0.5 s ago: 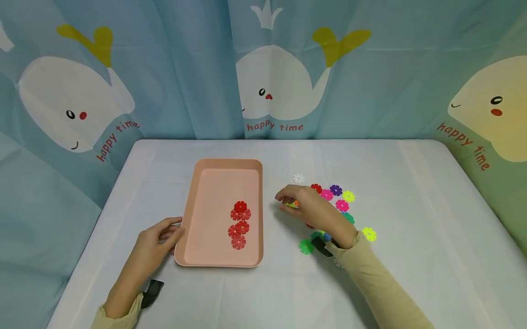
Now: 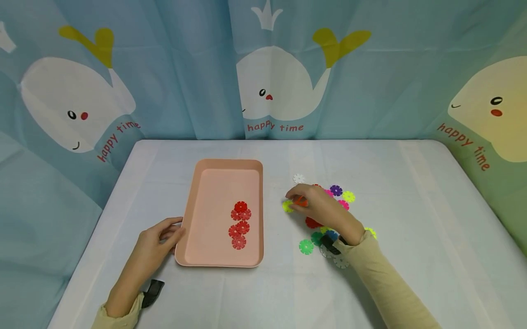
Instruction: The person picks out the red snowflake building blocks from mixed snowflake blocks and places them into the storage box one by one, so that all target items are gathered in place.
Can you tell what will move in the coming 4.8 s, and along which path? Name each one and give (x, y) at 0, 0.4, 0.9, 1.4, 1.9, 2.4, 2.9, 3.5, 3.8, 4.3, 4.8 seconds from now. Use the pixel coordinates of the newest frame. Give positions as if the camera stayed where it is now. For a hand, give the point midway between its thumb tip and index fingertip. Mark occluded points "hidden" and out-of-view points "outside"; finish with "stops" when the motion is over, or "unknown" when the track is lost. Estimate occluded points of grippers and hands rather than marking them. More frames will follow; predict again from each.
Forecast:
right hand: (299, 205) (306, 203) (313, 199) (317, 193) (319, 191) (321, 191) (321, 191) (321, 191) (321, 189) (326, 184) (323, 183)

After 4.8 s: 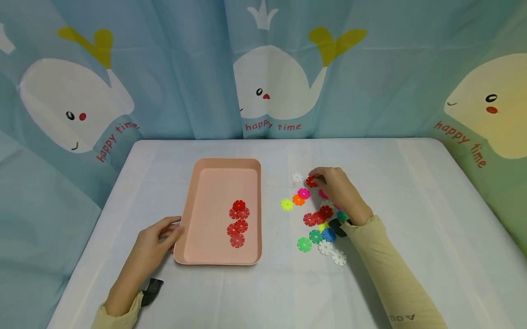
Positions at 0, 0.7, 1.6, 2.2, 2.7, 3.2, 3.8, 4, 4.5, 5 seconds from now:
red snowflake block: (311, 182) (300, 183) (275, 187) (263, 190) (254, 191) (246, 195) (242, 199) stops
right hand: (321, 181) (310, 183) (285, 187) (270, 190) (263, 191) (255, 196) (251, 198) stops

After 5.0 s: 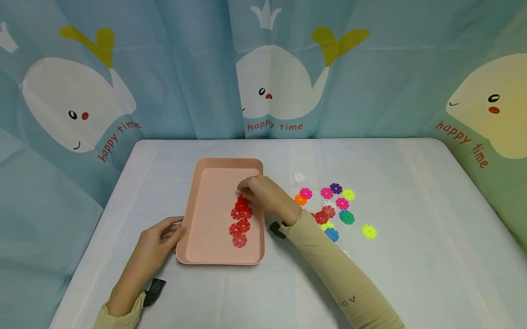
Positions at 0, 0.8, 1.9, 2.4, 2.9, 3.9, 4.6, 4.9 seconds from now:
right hand: (250, 196) (256, 197) (282, 199) (296, 203) (306, 210) (321, 219) stops

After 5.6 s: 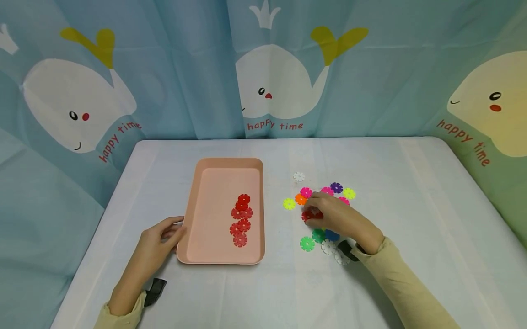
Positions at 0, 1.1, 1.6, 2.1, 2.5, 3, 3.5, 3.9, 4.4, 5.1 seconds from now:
red snowflake block: (307, 216) (306, 216) (302, 216) (292, 211) (280, 205) (269, 199) (263, 194) (256, 192) (249, 194) (241, 195)
right hand: (316, 221) (315, 220) (310, 218) (300, 212) (289, 205) (278, 199) (272, 194) (266, 192) (258, 193) (250, 195)

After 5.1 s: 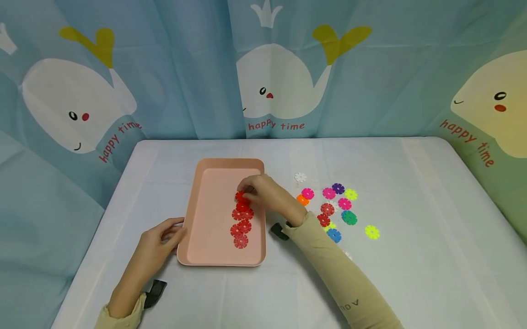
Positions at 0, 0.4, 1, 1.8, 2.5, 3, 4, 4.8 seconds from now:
right hand: (250, 196) (248, 197) (246, 196) (247, 198) (258, 198) (268, 198) (290, 200) (306, 206)

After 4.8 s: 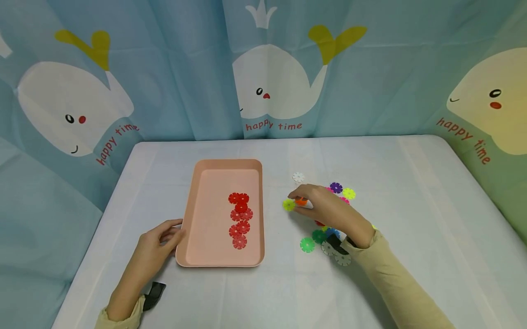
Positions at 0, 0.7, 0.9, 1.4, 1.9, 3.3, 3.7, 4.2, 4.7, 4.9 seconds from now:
red snowflake block: (319, 223) (320, 220) (320, 219) (320, 217) (321, 216) (320, 212) (321, 210) (318, 209) (313, 210) (309, 209)
right hand: (304, 206) (317, 216) (321, 218) (321, 220) (322, 218) (326, 218) (327, 217) (324, 217) (319, 215) (316, 215)

